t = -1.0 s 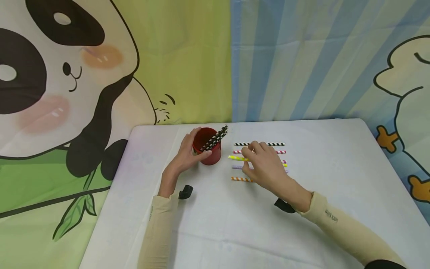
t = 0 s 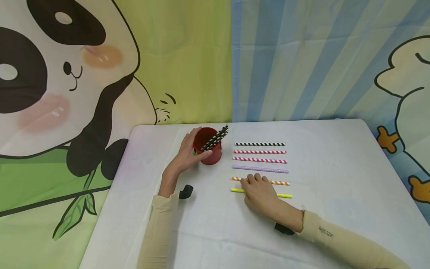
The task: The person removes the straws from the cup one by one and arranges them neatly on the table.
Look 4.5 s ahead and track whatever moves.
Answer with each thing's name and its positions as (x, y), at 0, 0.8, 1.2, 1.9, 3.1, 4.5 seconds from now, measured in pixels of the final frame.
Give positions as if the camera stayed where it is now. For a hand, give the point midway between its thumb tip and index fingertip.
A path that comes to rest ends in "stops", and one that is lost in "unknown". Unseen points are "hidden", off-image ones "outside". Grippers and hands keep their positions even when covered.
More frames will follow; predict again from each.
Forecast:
right hand: (248, 189) (248, 190) (248, 189) (244, 180) (223, 146) (220, 137)

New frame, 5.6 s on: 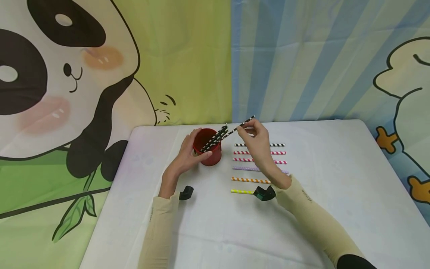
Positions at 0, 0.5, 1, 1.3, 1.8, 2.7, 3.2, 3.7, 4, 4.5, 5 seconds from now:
black straw with white markings: (231, 132) (244, 128) (258, 129) (260, 130) (270, 138) (285, 144) (296, 144) (308, 145) (312, 145) stops
right hand: (238, 128) (249, 126) (259, 124) (259, 125) (260, 135) (274, 143) (286, 143) (296, 145) (300, 146) stops

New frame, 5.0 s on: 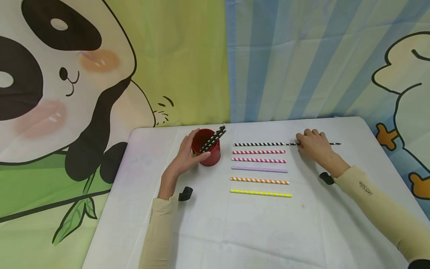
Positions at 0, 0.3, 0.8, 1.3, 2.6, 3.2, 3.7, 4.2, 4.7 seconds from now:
right hand: (302, 144) (302, 145) (302, 145) (300, 144) (276, 143) (262, 143) (250, 143) (234, 145) (221, 143)

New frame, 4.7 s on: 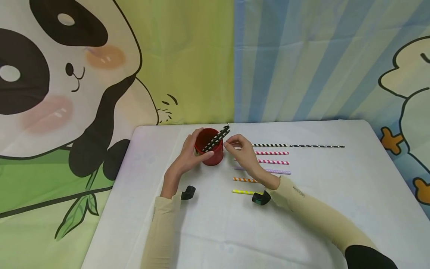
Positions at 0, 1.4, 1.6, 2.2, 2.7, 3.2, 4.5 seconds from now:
black straw with small dots: hidden (218, 138) (220, 137) (226, 132) (237, 126) (249, 123) (262, 145)
right hand: (224, 143) (223, 137) (224, 134) (232, 127) (242, 121) (252, 118) (249, 145)

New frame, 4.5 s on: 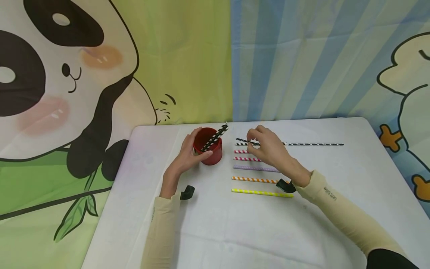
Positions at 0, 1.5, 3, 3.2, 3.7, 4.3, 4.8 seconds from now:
black straw with small dots: (261, 144) (299, 149) (319, 152) stops
right hand: (248, 144) (286, 149) (304, 152) (304, 152) (306, 151) (305, 149) (299, 148)

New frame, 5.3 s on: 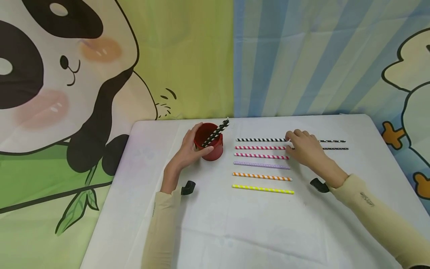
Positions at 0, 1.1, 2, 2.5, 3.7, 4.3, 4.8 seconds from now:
black and white striped straw: hidden hidden hidden (217, 133) (219, 131) (226, 127) (236, 122)
right hand: (287, 144) (254, 140) (227, 141) (220, 135) (223, 128) (232, 123) (242, 119)

